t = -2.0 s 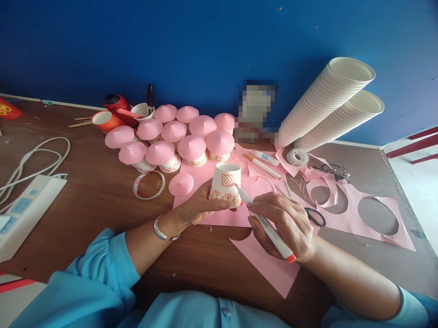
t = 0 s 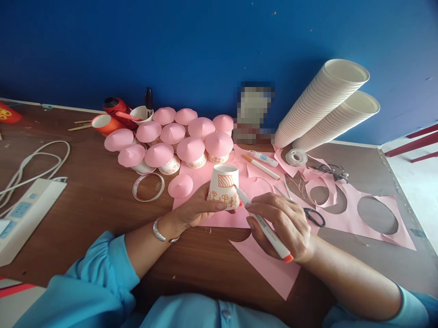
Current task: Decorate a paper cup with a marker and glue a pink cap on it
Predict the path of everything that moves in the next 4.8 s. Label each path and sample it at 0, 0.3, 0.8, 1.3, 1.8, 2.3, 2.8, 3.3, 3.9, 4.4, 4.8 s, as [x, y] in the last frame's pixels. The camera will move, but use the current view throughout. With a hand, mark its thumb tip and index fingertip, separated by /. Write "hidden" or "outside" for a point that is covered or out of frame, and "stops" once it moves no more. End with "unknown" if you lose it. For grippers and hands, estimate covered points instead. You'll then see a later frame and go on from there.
white marker with orange end: [264, 224] [264, 226] [266, 222] [265, 224] [265, 225] [267, 222] [266, 224] [266, 226] [269, 224] [266, 225] [275, 224]
right hand: [253, 214]/[247, 210] [254, 216]/[248, 211] [254, 213]/[252, 209] [254, 214]/[249, 210] [254, 215]/[249, 213] [256, 213]/[251, 208] [255, 214]/[249, 208] [255, 217]/[249, 211] [257, 215]/[251, 207] [256, 216]/[249, 209] [260, 218]/[257, 209]

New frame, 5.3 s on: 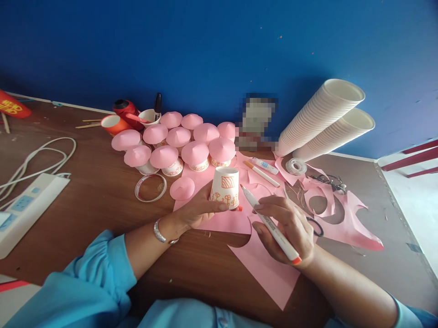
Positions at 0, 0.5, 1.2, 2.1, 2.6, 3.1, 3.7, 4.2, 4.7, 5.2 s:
white marker with orange end: [271, 226] [266, 227] [263, 227] [262, 225] [261, 225] [264, 226] [262, 227] [260, 230] [265, 224] [264, 224]
left hand: [231, 207]/[235, 194] [237, 217]/[239, 194] [244, 218]/[243, 186] [245, 217]/[243, 189] [245, 217]/[242, 189] [244, 217]/[242, 186] [244, 216]/[242, 188] [244, 216]/[241, 187] [242, 216]/[240, 190] [242, 217]/[242, 185]
right hand: [257, 220]/[256, 211] [255, 220]/[252, 213] [252, 217]/[249, 213] [251, 216]/[249, 212] [250, 216]/[248, 211] [252, 217]/[248, 209] [251, 215]/[248, 212] [249, 219]/[245, 214] [254, 214]/[252, 210] [253, 215]/[250, 212]

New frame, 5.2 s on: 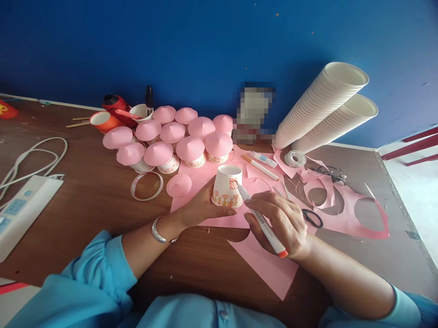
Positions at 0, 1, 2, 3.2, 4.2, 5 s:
left hand: [239, 212]/[239, 180] [240, 210]/[237, 184] [239, 211]/[239, 186] [236, 210]/[238, 180] [235, 210]/[236, 187] [236, 211]/[238, 190]

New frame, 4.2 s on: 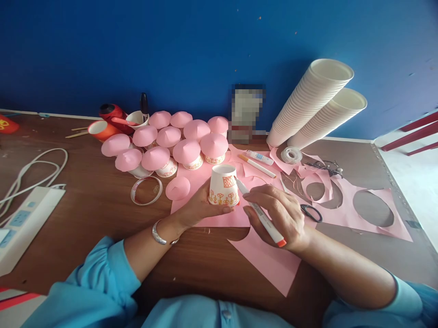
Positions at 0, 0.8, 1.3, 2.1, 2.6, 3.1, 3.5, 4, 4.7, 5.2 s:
white marker with orange end: [260, 212] [260, 214] [257, 218] [259, 222] [262, 217] [261, 216] [259, 219] [256, 222] [262, 216] [262, 216]
left hand: [233, 210]/[234, 187] [234, 210]/[235, 189] [234, 209]/[233, 190] [233, 208]/[233, 190] [227, 210]/[234, 191] [229, 212]/[236, 194] [229, 210]/[234, 193] [230, 209]/[234, 193] [227, 210]/[234, 192] [228, 212]/[235, 196]
right hand: [249, 205]/[246, 200] [248, 207]/[244, 202] [246, 211]/[239, 204] [248, 213]/[242, 206] [250, 210]/[245, 202] [249, 208]/[245, 202] [248, 211]/[242, 205] [244, 214]/[239, 208] [249, 208]/[244, 202] [249, 208]/[244, 200]

